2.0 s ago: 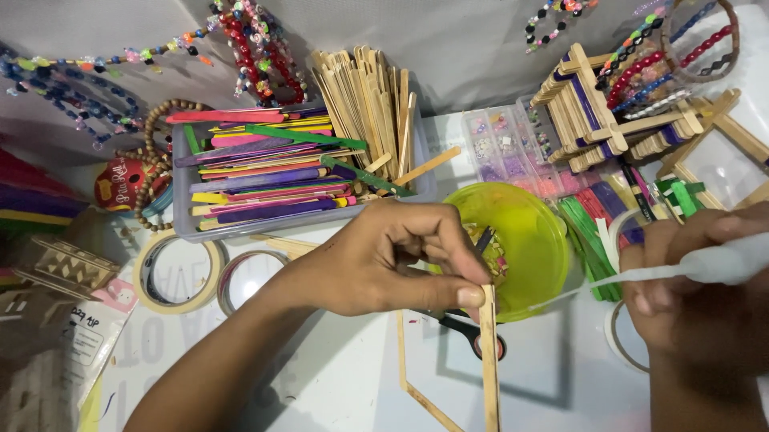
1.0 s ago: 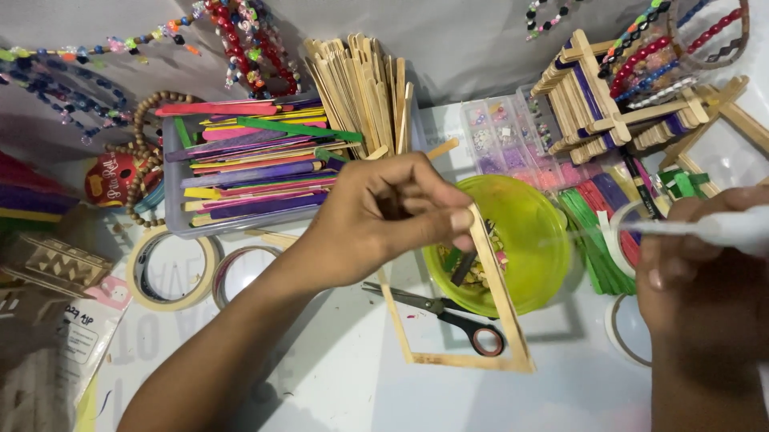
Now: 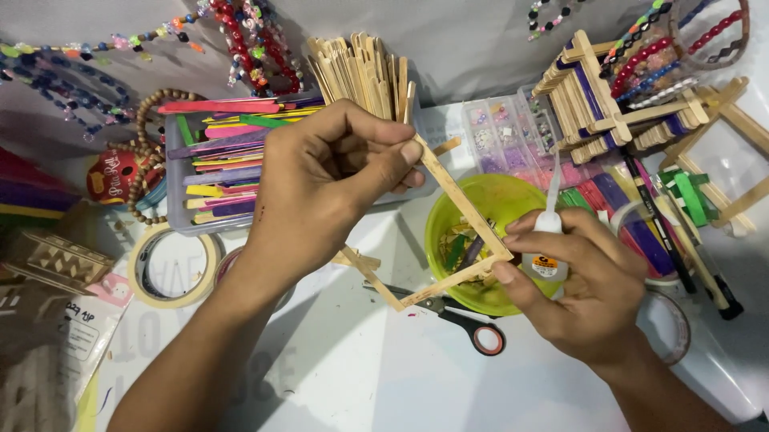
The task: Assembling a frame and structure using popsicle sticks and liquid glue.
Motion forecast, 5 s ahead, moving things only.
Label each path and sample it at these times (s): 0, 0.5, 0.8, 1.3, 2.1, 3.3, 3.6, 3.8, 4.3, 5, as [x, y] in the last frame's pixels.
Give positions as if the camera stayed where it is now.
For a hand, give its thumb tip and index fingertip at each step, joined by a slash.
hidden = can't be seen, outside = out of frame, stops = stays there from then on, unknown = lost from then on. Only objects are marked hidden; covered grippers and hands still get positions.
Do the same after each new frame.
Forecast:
square popsicle stick frame: [463, 199] [464, 205] [464, 207] [482, 270] [479, 350] [476, 228] [477, 224] [478, 232] [499, 290] [474, 203]
white glue bottle with long nozzle: [548, 254] [547, 255] [545, 254] [629, 240] [737, 220] [736, 194] [735, 193] [730, 192] [733, 198] [561, 254]
left hand: [414, 153]/[410, 145] [412, 159]/[408, 147] [414, 160]/[407, 151] [447, 214]/[444, 204] [465, 278]/[470, 259] [440, 176]/[436, 171] [437, 172]/[435, 168] [442, 182]/[440, 176] [464, 230]/[466, 220] [421, 156]/[421, 149]
right hand: [498, 262]/[513, 238] [504, 266]/[515, 245] [501, 268]/[513, 245] [615, 248]/[668, 217] [762, 242]/[746, 195] [754, 208]/[712, 159] [760, 206]/[713, 164] [748, 206]/[700, 215] [752, 213]/[731, 178] [499, 272]/[539, 248]

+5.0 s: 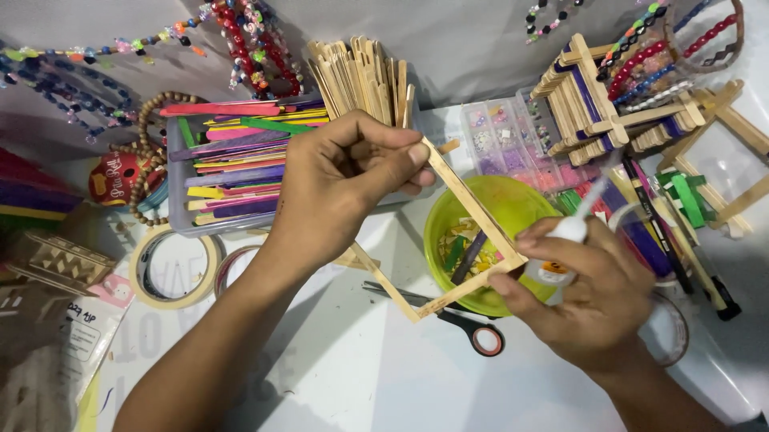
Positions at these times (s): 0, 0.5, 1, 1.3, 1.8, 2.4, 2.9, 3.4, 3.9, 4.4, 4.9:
square popsicle stick frame: [472, 204] [471, 197] [470, 197] [472, 198] [474, 199] [474, 199] [470, 193] [498, 290] [491, 359] [491, 368] [493, 361]
white glue bottle with long nozzle: [559, 254] [553, 253] [553, 253] [555, 254] [556, 255] [558, 256] [569, 248] [690, 237] [731, 252] [734, 241] [724, 252]
left hand: [420, 157]/[420, 150] [420, 157]/[415, 152] [418, 155]/[415, 150] [423, 158]/[418, 152] [423, 159]/[421, 149] [425, 159]/[418, 150] [413, 151]/[387, 149] [460, 228]/[435, 216] [475, 294]/[456, 259] [480, 308]/[446, 269] [484, 296]/[443, 263]
right hand: [497, 272]/[537, 248] [511, 257]/[522, 240] [510, 256]/[519, 241] [512, 255]/[518, 240] [513, 256]/[521, 241] [514, 255]/[522, 240] [530, 254]/[538, 233] [664, 245]/[710, 206] [744, 285]/[711, 225] [749, 244]/[724, 218] [746, 261]/[702, 230]

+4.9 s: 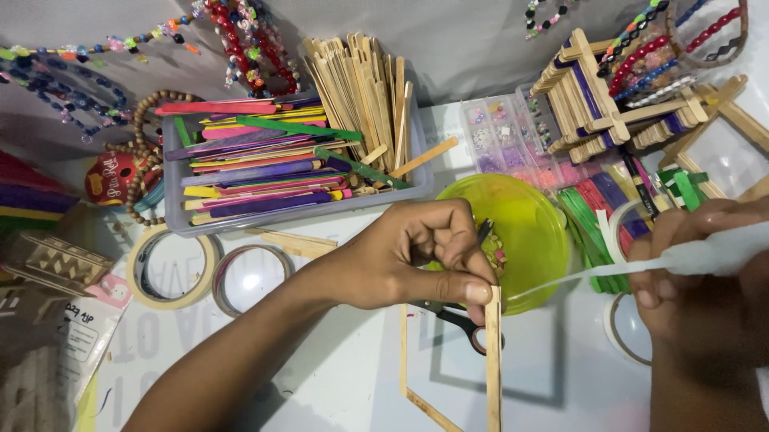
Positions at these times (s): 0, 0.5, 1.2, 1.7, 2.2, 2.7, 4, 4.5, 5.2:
white glue bottle with long nozzle: [729, 251] [727, 268] [726, 279] [727, 279] [723, 276] stops
left hand: [484, 297]/[443, 263] [484, 297]/[439, 262] [482, 296]/[435, 262] [482, 294]/[434, 261] [482, 292]/[434, 259] [480, 292]/[434, 259] [481, 296]/[429, 257] stops
right hand: [752, 259]/[706, 229] [748, 273]/[703, 236] [674, 269]/[668, 316] [751, 291]/[709, 255] [731, 279]/[686, 286] [727, 275]/[687, 274] [725, 288]/[701, 253] [692, 272]/[680, 276] [716, 271]/[675, 302]

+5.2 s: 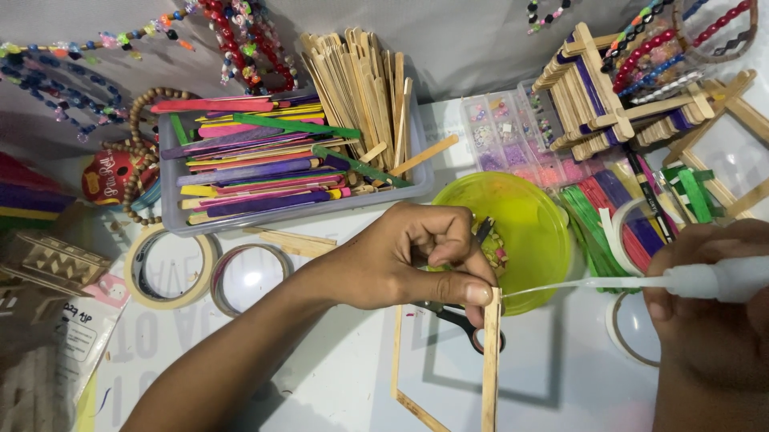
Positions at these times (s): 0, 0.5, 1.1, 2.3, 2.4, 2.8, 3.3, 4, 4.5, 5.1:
square popsicle stick frame: [490, 364] [491, 357] [504, 268] [506, 251] [507, 251] [513, 260] [509, 266] [507, 259] [499, 247] [484, 205]
white glue bottle with long nozzle: [728, 281] [737, 264] [578, 247] [575, 258] [576, 259] [581, 262] [579, 265] [571, 257] [579, 247] [582, 239]
left hand: [484, 295]/[428, 259] [478, 282]/[424, 255] [470, 219]/[408, 239] [472, 220]/[463, 207] [472, 220]/[470, 207] [477, 235]/[470, 227] [453, 225]/[440, 223] [472, 228]/[471, 224] [446, 201]/[443, 210] [410, 163]/[406, 171]
right hand: [724, 271]/[681, 302] [754, 278]/[747, 239] [532, 289]/[538, 255] [530, 278]/[544, 276] [533, 278]/[545, 275] [534, 289]/[553, 286] [529, 295]/[550, 296] [526, 289]/[543, 284] [532, 302]/[552, 250] [546, 263]/[551, 248]

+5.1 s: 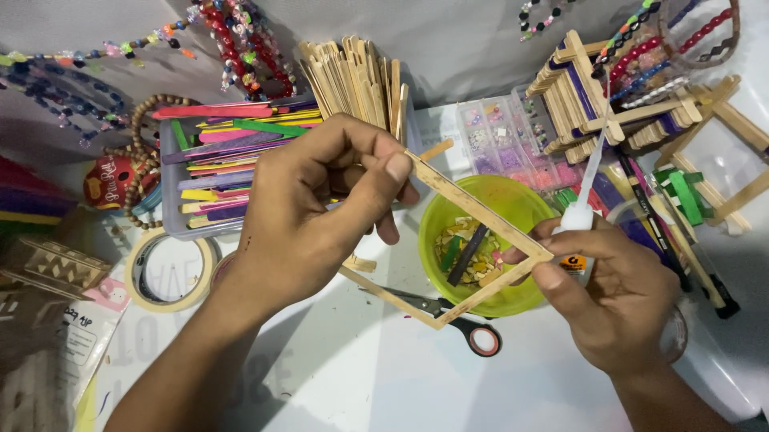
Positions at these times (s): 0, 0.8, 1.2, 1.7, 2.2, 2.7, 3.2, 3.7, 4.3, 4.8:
square popsicle stick frame: [477, 206] [509, 262] [448, 297] [495, 279] [402, 258] [439, 297] [509, 254] [512, 249] [466, 252] [481, 221]
white glue bottle with long nozzle: [573, 240] [623, 263] [589, 288] [656, 258] [584, 255] [581, 283] [645, 255] [653, 265] [601, 268] [573, 260]
left hand: [404, 166]/[399, 174] [473, 304]/[455, 221] [515, 309]/[517, 307] [492, 260]/[482, 263] [491, 290]/[479, 288] [530, 314]/[532, 316] [523, 414]/[541, 421] [548, 320]/[550, 262] [525, 294]/[532, 283] [508, 276]/[515, 270]
right hand: [538, 263]/[544, 249] [572, 278]/[559, 275] [552, 263]/[541, 282] [628, 295]/[639, 282] [539, 299]/[535, 272] [534, 304]/[538, 291] [592, 277]/[600, 262] [598, 281]/[596, 266] [538, 291]/[557, 279] [521, 279]/[535, 272]

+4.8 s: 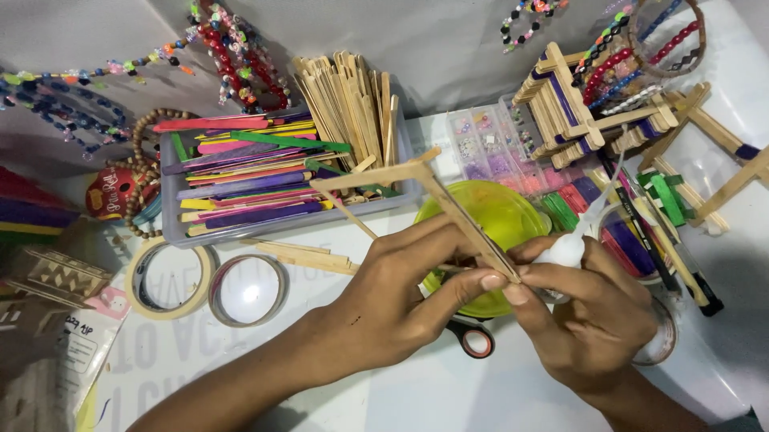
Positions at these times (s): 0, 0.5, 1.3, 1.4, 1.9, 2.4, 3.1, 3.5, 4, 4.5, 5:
square popsicle stick frame: [469, 223] [422, 157] [413, 149] [408, 146] [423, 141] [430, 151] [440, 149] stops
white glue bottle with long nozzle: [559, 259] [575, 245] [614, 180] [638, 162] [675, 116] [675, 121] [683, 107] [692, 126] [685, 140] [670, 138] [672, 140]
left hand: [493, 274]/[501, 269] [430, 240]/[435, 251] [411, 229]/[408, 240] [407, 227]/[408, 238] [413, 230]/[421, 238] [421, 240]/[435, 246] [435, 234]/[441, 235] [434, 229]/[442, 231] stops
right hand: [510, 279]/[523, 272] [559, 257]/[618, 213] [614, 204]/[628, 155] [634, 194]/[628, 151] [690, 129]/[652, 95] [696, 136]/[644, 116] [707, 111]/[645, 99] [725, 113]/[642, 125] [696, 129]/[641, 143] [677, 129]/[617, 142] [681, 129]/[619, 143]

